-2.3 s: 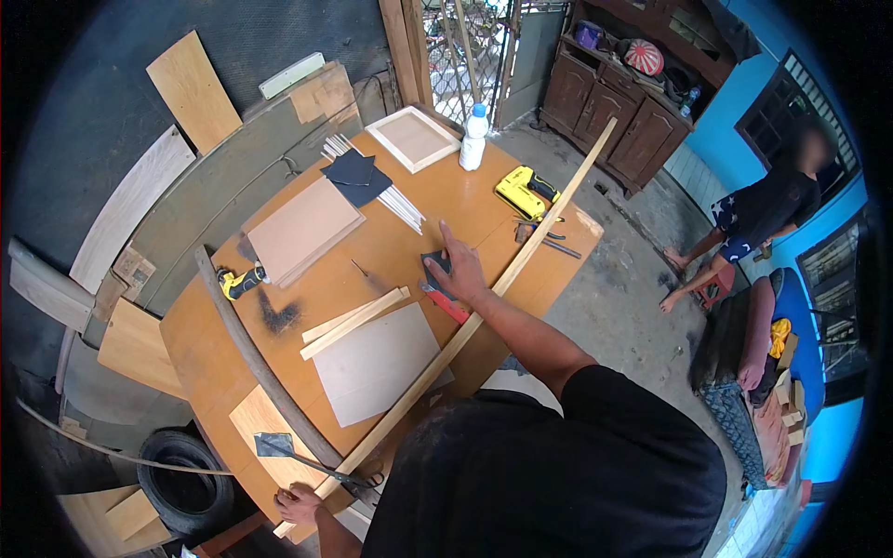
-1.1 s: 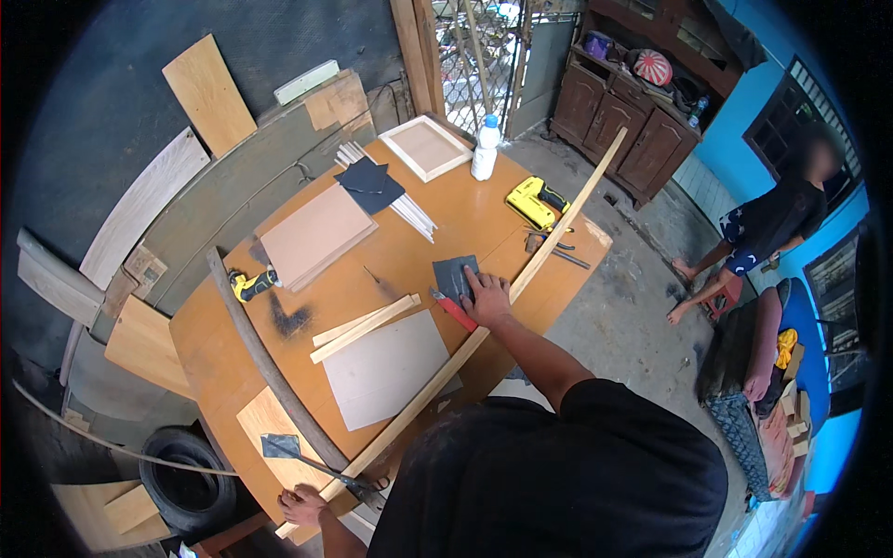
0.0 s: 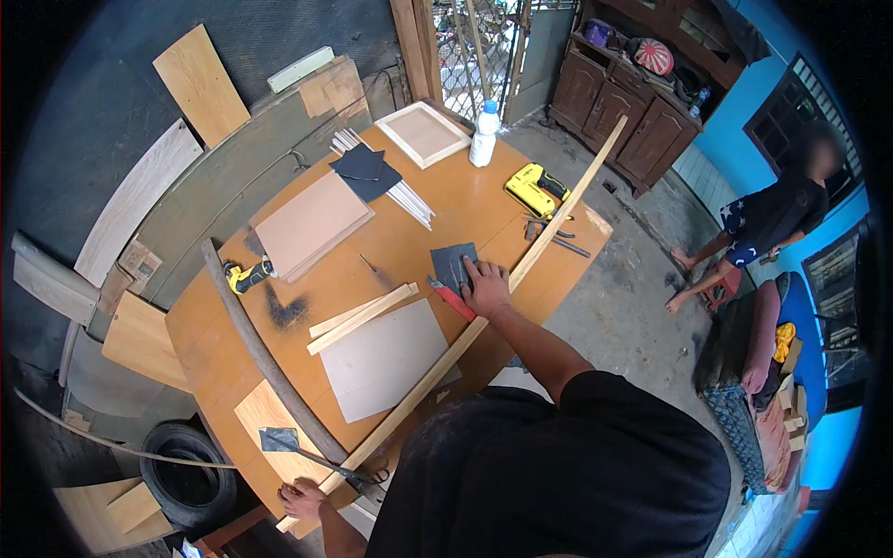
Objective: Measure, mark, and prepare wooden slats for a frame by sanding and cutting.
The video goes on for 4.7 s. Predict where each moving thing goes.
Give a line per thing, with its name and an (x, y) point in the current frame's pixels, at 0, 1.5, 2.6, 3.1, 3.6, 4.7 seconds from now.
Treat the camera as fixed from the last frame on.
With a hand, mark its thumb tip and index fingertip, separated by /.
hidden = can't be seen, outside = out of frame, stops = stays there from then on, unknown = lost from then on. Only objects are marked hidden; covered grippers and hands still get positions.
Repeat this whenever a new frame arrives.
right hand: (465, 287)/(468, 257) (449, 260)/(457, 222) (471, 280)/(474, 245) stops

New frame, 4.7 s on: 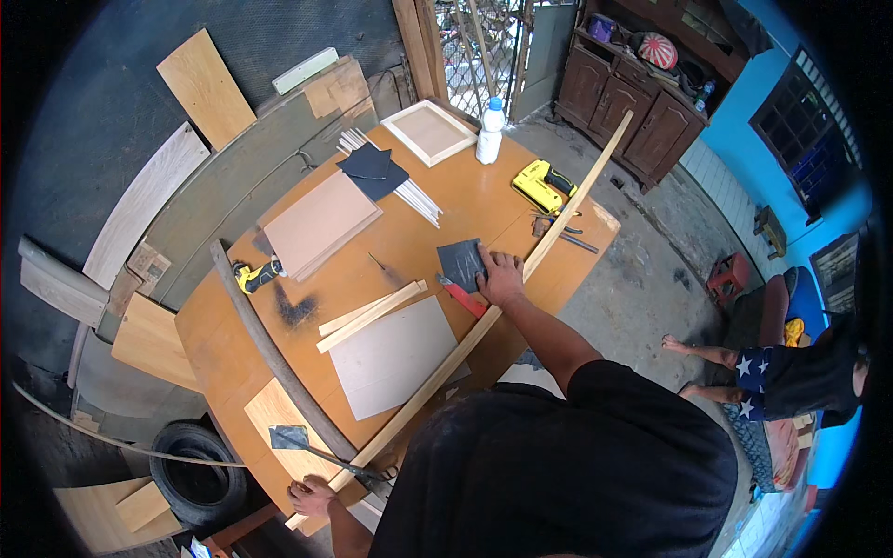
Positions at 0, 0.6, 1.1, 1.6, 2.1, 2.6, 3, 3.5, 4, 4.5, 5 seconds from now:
left hand: (302, 479)/(294, 483) (302, 479)/(294, 483) (304, 481)/(294, 484) (305, 485)/(295, 488) (305, 491)/(296, 496) (309, 494)/(300, 500) (309, 496)/(299, 504) (309, 491)/(298, 495) (307, 493)/(295, 494) (302, 487)/(293, 492) (304, 474)/(294, 479)
right hand: (480, 277)/(482, 243) (480, 277)/(482, 244) (479, 273)/(485, 240) (454, 206)/(464, 179) (445, 179)/(450, 153) (445, 172)/(440, 153) (450, 173)/(442, 159) (452, 172)/(443, 160) (435, 173)/(433, 148) (414, 349)/(405, 336) (436, 335)/(439, 306)

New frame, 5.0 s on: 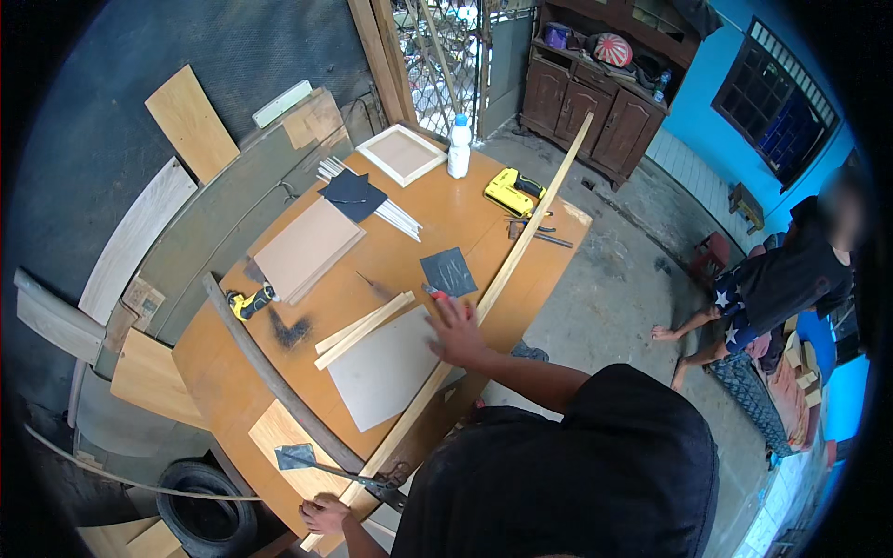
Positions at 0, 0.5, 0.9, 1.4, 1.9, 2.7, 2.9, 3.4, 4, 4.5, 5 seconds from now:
left hand: (313, 497)/(304, 504) (313, 496)/(303, 500) (313, 495)/(303, 500) (290, 494)/(273, 500) (261, 523)/(236, 483) (365, 472)/(361, 433) (359, 459)/(331, 446) (363, 479)/(333, 474) stops
right hand: (428, 343)/(428, 316) (452, 330)/(458, 308) (452, 330)/(457, 308) (471, 294)/(465, 280) (516, 247)/(492, 240) (352, 462)/(347, 426) (373, 451)/(368, 410) (428, 430)/(404, 398) (429, 431)/(405, 397) unknown

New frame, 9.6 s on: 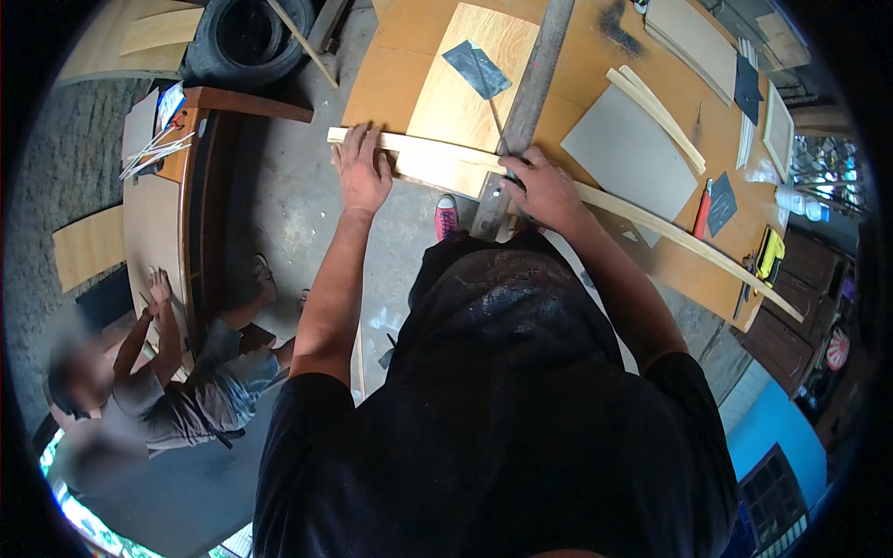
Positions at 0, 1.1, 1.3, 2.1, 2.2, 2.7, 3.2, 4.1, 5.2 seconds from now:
small black-handled hacksaw: (505, 151) (551, 179) (592, 180) (588, 169) (590, 168) (588, 168) (587, 169) (588, 169) (592, 130)
left hand: (381, 155)/(376, 126) (420, 146)/(425, 123) stops
right hand: (506, 184)/(507, 163) (546, 209)/(555, 209) (572, 202)/(576, 211) (570, 195)/(575, 202) (569, 195)/(574, 201) (569, 192)/(574, 196) (568, 192)/(573, 198) (567, 190)/(572, 196) (619, 142)/(627, 140)

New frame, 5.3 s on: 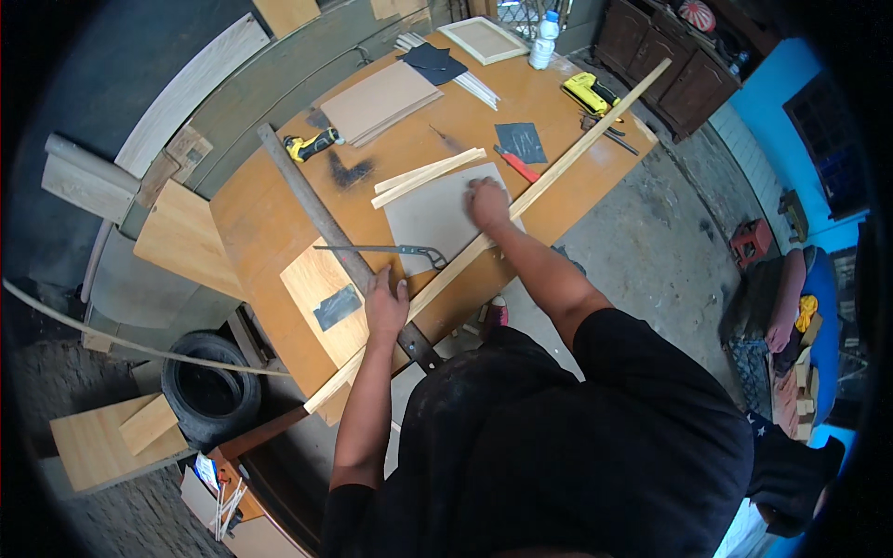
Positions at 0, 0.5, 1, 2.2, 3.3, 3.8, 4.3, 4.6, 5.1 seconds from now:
grey rectangular backing board: (448, 218) (448, 218) (448, 218) (448, 218) (448, 218) (446, 224) (415, 167) (353, 166) (449, 211)
short pale wooden slat: (427, 177) (427, 177) (427, 177) (427, 177) (427, 181) (446, 185) (429, 109) (491, 86) (445, 135)
left hand: (400, 284)/(386, 268) (419, 283)/(406, 266) (417, 283)/(406, 267) (418, 284)/(408, 271) (400, 241)/(385, 226) (399, 213)/(385, 220) (352, 183)/(352, 176) (270, 189)/(264, 177) (374, 164)/(354, 146)
right hand: (466, 196)/(469, 189) (515, 184)/(517, 189) (508, 187)/(513, 188) (501, 191)/(501, 193) (444, 179)/(434, 174) (468, 187)/(455, 179) (467, 138)/(459, 118) (495, 113)/(499, 100) (470, 140)/(456, 129)

